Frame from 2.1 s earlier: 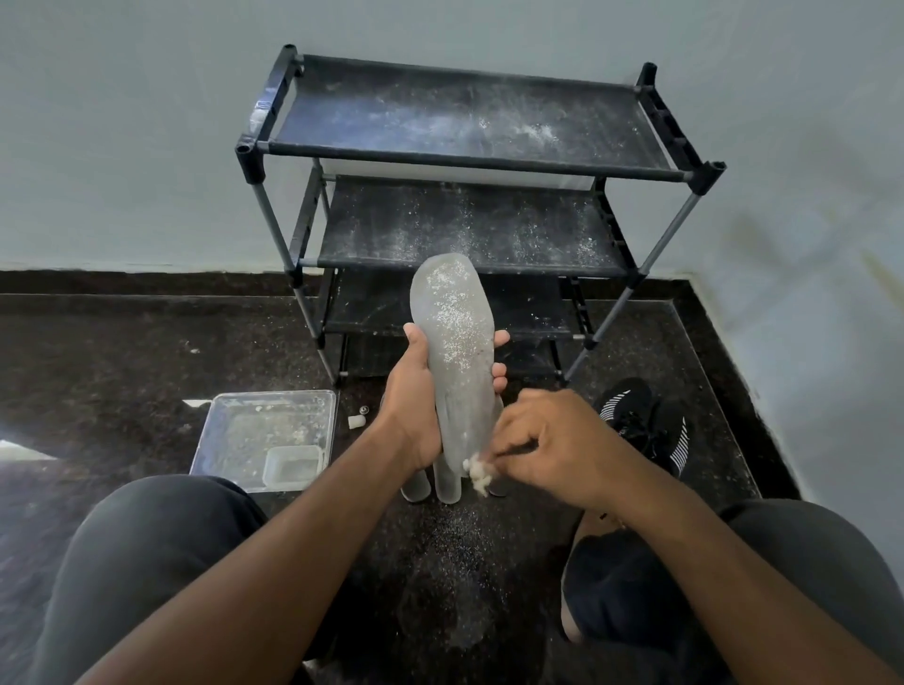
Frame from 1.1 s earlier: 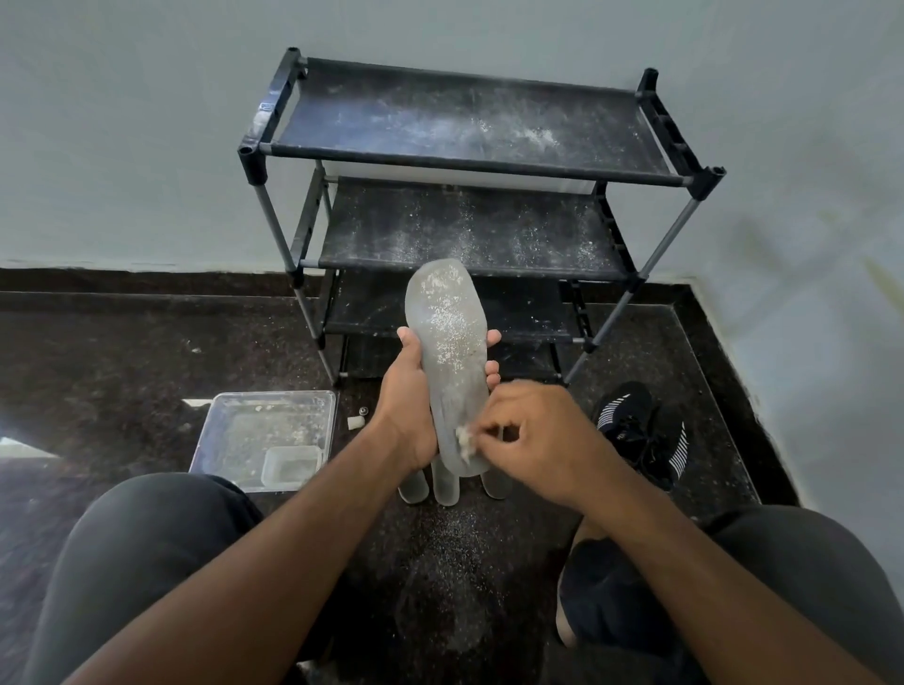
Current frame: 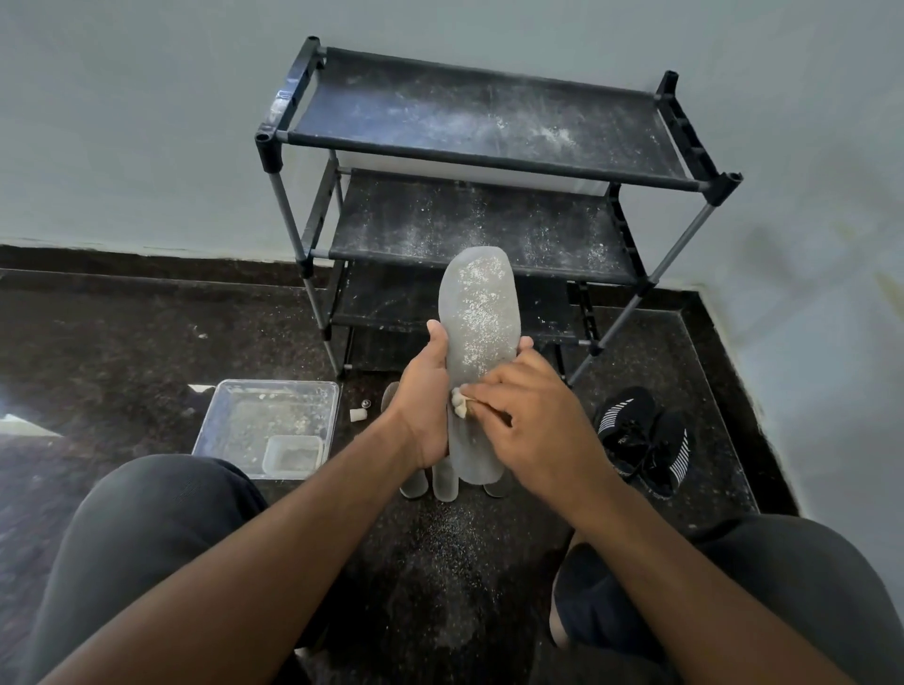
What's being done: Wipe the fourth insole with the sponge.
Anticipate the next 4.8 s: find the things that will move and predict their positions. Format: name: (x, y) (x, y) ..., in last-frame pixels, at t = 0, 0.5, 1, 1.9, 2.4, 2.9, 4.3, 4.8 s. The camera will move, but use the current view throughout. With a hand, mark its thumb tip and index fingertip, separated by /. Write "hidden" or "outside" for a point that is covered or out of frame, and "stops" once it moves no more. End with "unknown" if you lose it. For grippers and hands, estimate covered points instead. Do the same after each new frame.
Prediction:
grey insole: (479, 362) (468, 352) (445, 352) (466, 353) (453, 340) (441, 349) (444, 349) (468, 369)
small whitish sponge piece: (459, 403) (447, 406) (436, 447) (453, 393) (457, 391) (458, 412) (440, 419) (502, 365)
left hand: (441, 318)/(527, 353) (425, 312)/(513, 340) (399, 311)/(493, 325) (424, 310)/(510, 343) (404, 302)/(499, 332) (395, 302)/(493, 324) (400, 306)/(494, 316) (443, 326)/(498, 349)
right hand: (467, 404)/(458, 397) (452, 404)/(447, 402) (432, 441)/(433, 445) (465, 392)/(456, 382) (470, 393)/(468, 394) (464, 413)/(469, 414) (439, 418)/(447, 423) (505, 362)/(496, 336)

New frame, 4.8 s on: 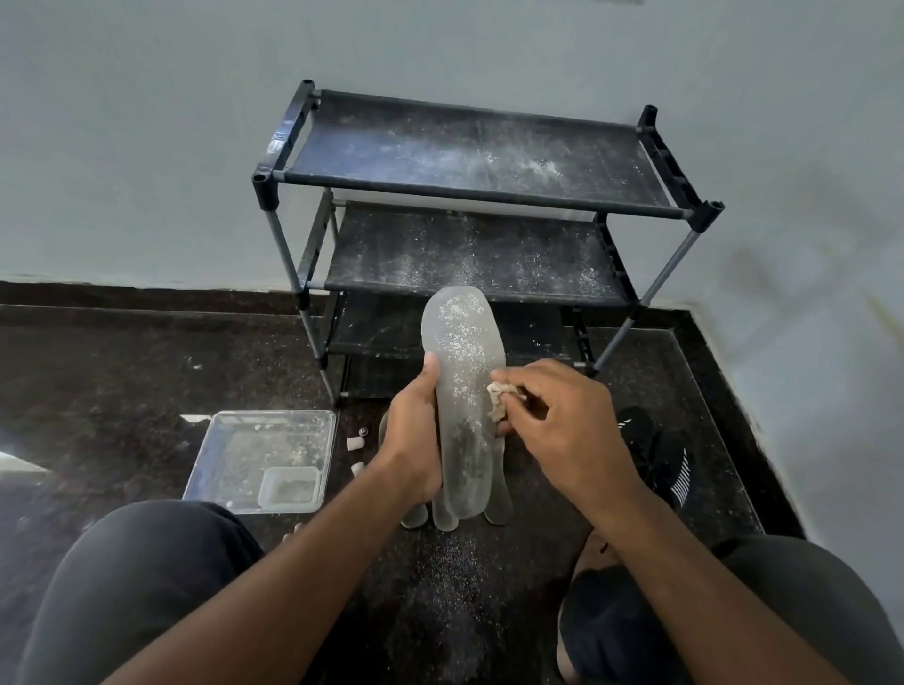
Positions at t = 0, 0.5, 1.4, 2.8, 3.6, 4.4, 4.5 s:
grey insole: (465, 400) (478, 409) (480, 411) (461, 387) (463, 385) (472, 390) (467, 383)
small whitish sponge piece: (499, 395) (497, 398) (477, 438) (466, 452) (470, 458) (477, 418) (473, 448)
left hand: (439, 357)/(494, 379) (435, 359)/(497, 385) (438, 358)/(505, 384) (411, 340)/(492, 369) (414, 340)/(504, 367) stops
right hand: (502, 393)/(492, 367) (497, 398)/(495, 390) (477, 434)/(467, 426) (471, 452)/(461, 458) (470, 457)/(466, 454) (480, 421)/(473, 414) (470, 448)/(462, 448)

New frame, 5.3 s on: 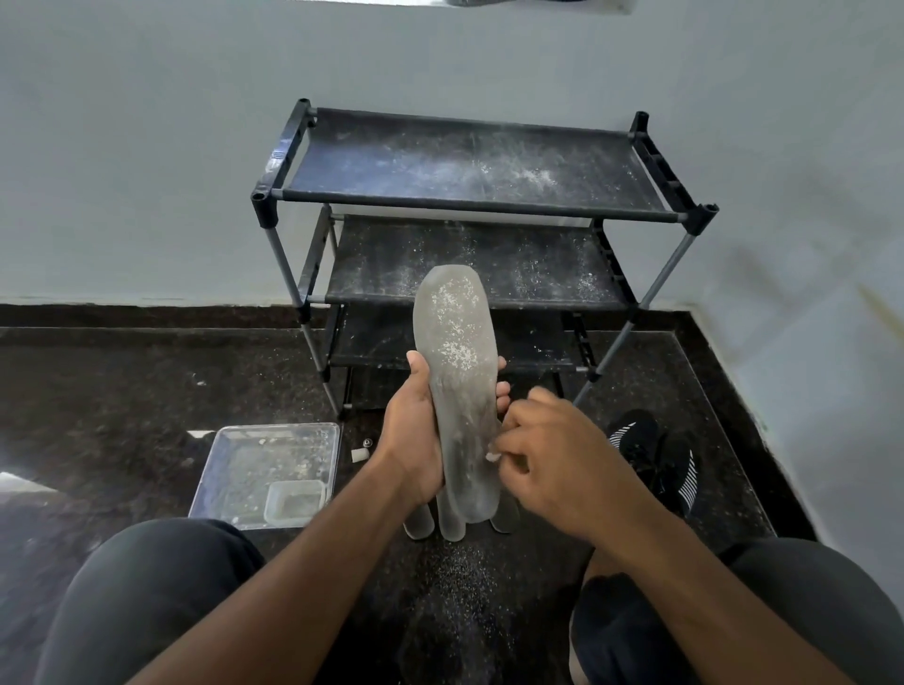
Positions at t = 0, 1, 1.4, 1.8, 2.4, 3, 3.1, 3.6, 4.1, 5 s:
grey insole: (462, 393) (504, 443) (506, 445) (503, 440) (483, 425) (480, 425) (484, 423) (481, 440) (501, 470) (509, 493)
small whitish sponge piece: (493, 455) (519, 375) (510, 373) (500, 386) (501, 417) (493, 415) (493, 398) (503, 449) (511, 400) (493, 384)
left hand: (409, 351)/(493, 373) (465, 381)/(529, 414) (473, 384)/(530, 417) (472, 381)/(530, 409) (443, 369)/(506, 397) (445, 367)/(509, 390) (447, 366)/(506, 386) (436, 363)/(505, 387) (460, 386)/(518, 394) (483, 385)/(545, 402)
right hand: (491, 456)/(484, 457) (530, 375)/(522, 352) (520, 381)/(515, 367) (511, 393)/(501, 382) (503, 416)/(492, 404) (499, 416)/(487, 412) (497, 403)/(488, 395) (500, 440)/(501, 449) (514, 399)/(512, 397) (500, 386)/(494, 377)

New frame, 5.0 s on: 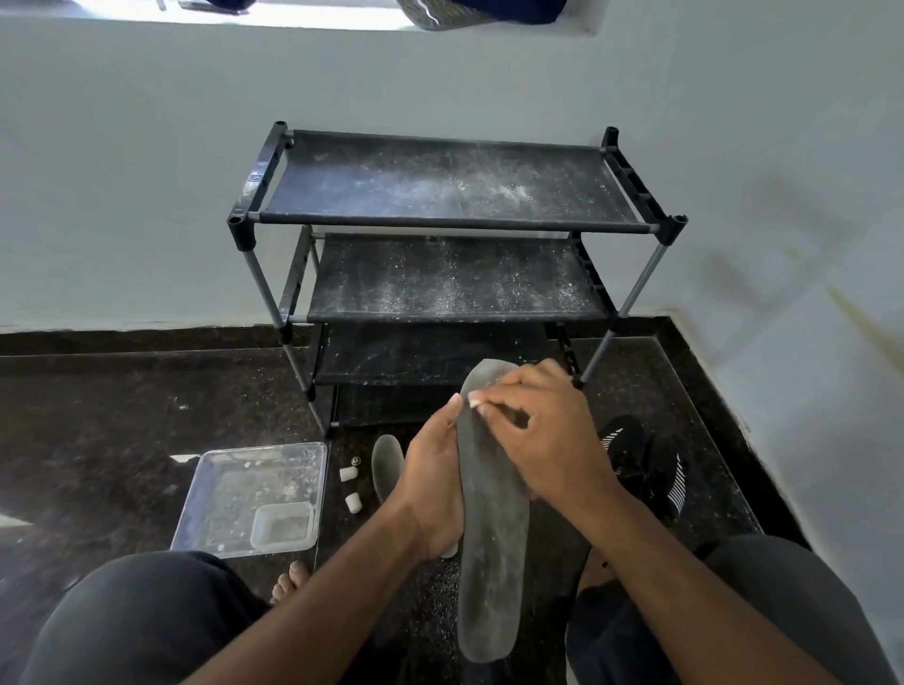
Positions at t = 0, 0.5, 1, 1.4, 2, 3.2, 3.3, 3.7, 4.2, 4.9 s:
grey insole: (494, 508) (489, 501) (484, 502) (479, 499) (476, 487) (462, 474) (466, 473) (462, 465) (455, 487) (462, 468)
small whitish sponge piece: (475, 400) (505, 375) (467, 411) (464, 414) (462, 409) (454, 429) (474, 393) (456, 410) (433, 477) (459, 405)
left hand: (465, 400)/(527, 416) (457, 397)/(514, 408) (459, 399)/(516, 413) (450, 395)/(509, 410) (443, 385)/(504, 401) (426, 379)/(488, 397) (427, 378)/(488, 397) (419, 374)/(484, 391) (414, 372)/(488, 390) (414, 368)/(487, 387)
right hand: (482, 402)/(476, 393) (507, 376)/(507, 355) (471, 412)/(467, 400) (472, 408)/(466, 400) (465, 412)/(461, 403) (458, 433)/(454, 424) (482, 396)/(478, 387) (458, 416)/(454, 406) (436, 472)/(425, 470) (463, 407)/(458, 395)

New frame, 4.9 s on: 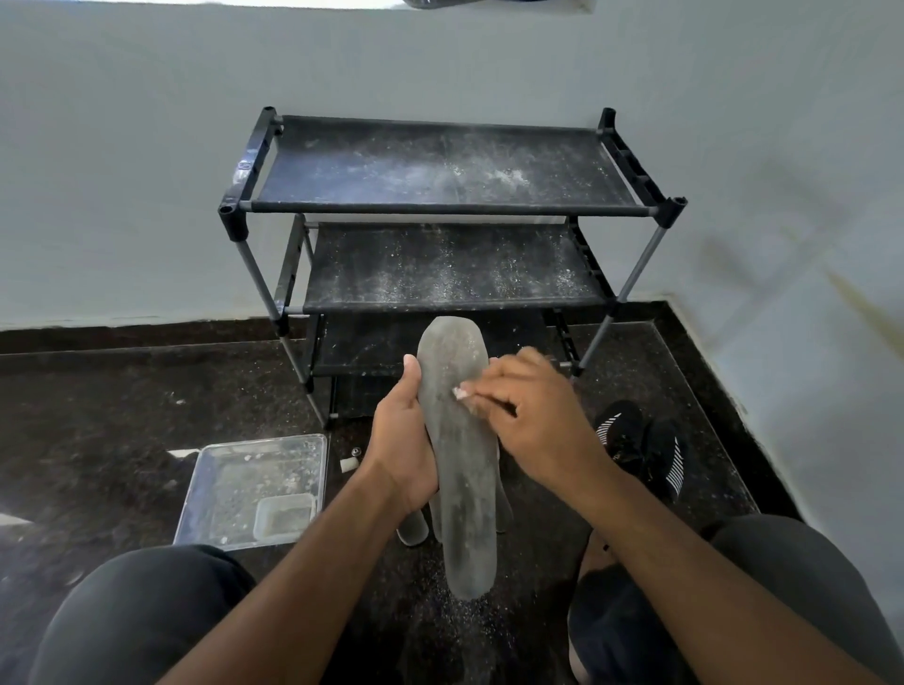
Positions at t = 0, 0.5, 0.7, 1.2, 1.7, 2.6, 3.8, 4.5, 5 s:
grey insole: (465, 456) (464, 450) (454, 452) (463, 458) (465, 463) (438, 434) (459, 388) (472, 403) (474, 404)
small whitish sponge piece: (460, 393) (463, 423) (472, 427) (460, 406) (463, 391) (454, 422) (473, 391) (466, 379) (463, 386)
left hand: (414, 357)/(488, 375) (411, 358)/(485, 370) (397, 359)/(476, 366) (408, 355)/(483, 374) (421, 363)/(486, 383) (374, 352)/(456, 360) (418, 355)/(479, 375) (444, 368)/(506, 384) (449, 369)/(507, 387)
right hand: (464, 395)/(459, 383) (458, 419)/(458, 422) (469, 416)/(469, 419) (464, 410)/(458, 393) (467, 385)/(473, 391) (452, 422)/(455, 400) (476, 388)/(481, 376) (473, 382)/(471, 368) (472, 379)/(469, 372)

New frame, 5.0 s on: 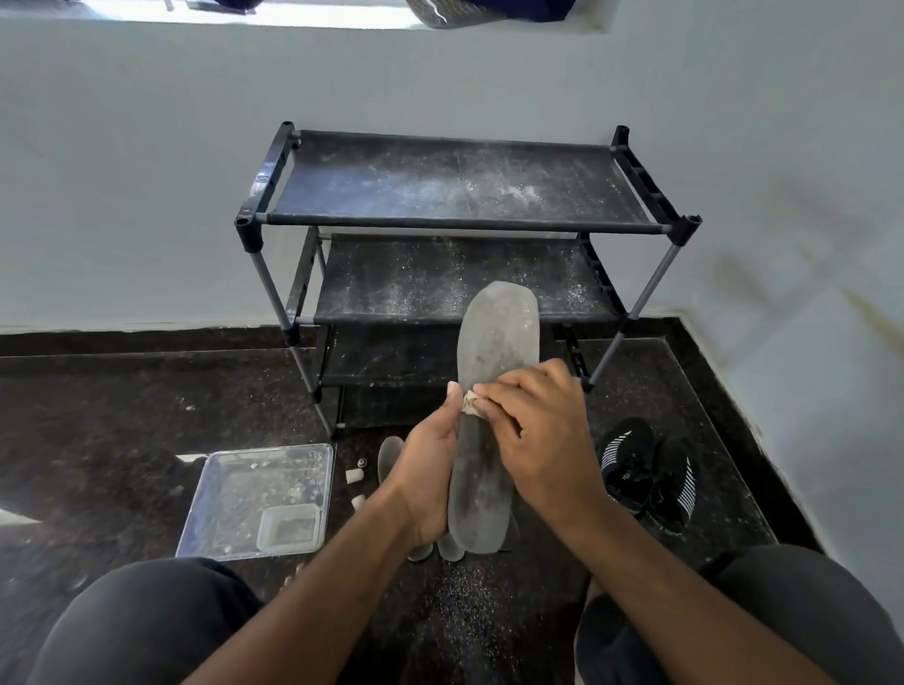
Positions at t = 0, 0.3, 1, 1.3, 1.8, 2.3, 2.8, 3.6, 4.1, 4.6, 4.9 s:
grey insole: (483, 421) (460, 388) (443, 381) (473, 380) (440, 362) (436, 364) (424, 354) (441, 364) (427, 376) (461, 397) (458, 398)
small whitish sponge piece: (472, 403) (432, 444) (424, 452) (453, 419) (424, 450) (422, 458) (434, 458) (444, 444) (444, 448) (475, 401) (463, 425)
left hand: (458, 385)/(517, 404) (423, 368)/(493, 387) (404, 359)/(489, 389) (444, 376)/(511, 403) (404, 355)/(485, 366) (402, 358)/(483, 366) (389, 352)/(471, 356) (399, 363)/(481, 375) (383, 362)/(474, 378) (426, 384)/(497, 407) (423, 386)/(498, 408)
right hand: (481, 396)/(479, 388) (438, 443)/(435, 446) (429, 450)/(426, 445) (462, 412)/(463, 411) (433, 442)/(432, 446) (429, 456)/(424, 452) (440, 458)/(446, 462) (447, 446)/(449, 449) (447, 446)/(453, 456) (484, 400)/(488, 410) (471, 421)/(476, 436)

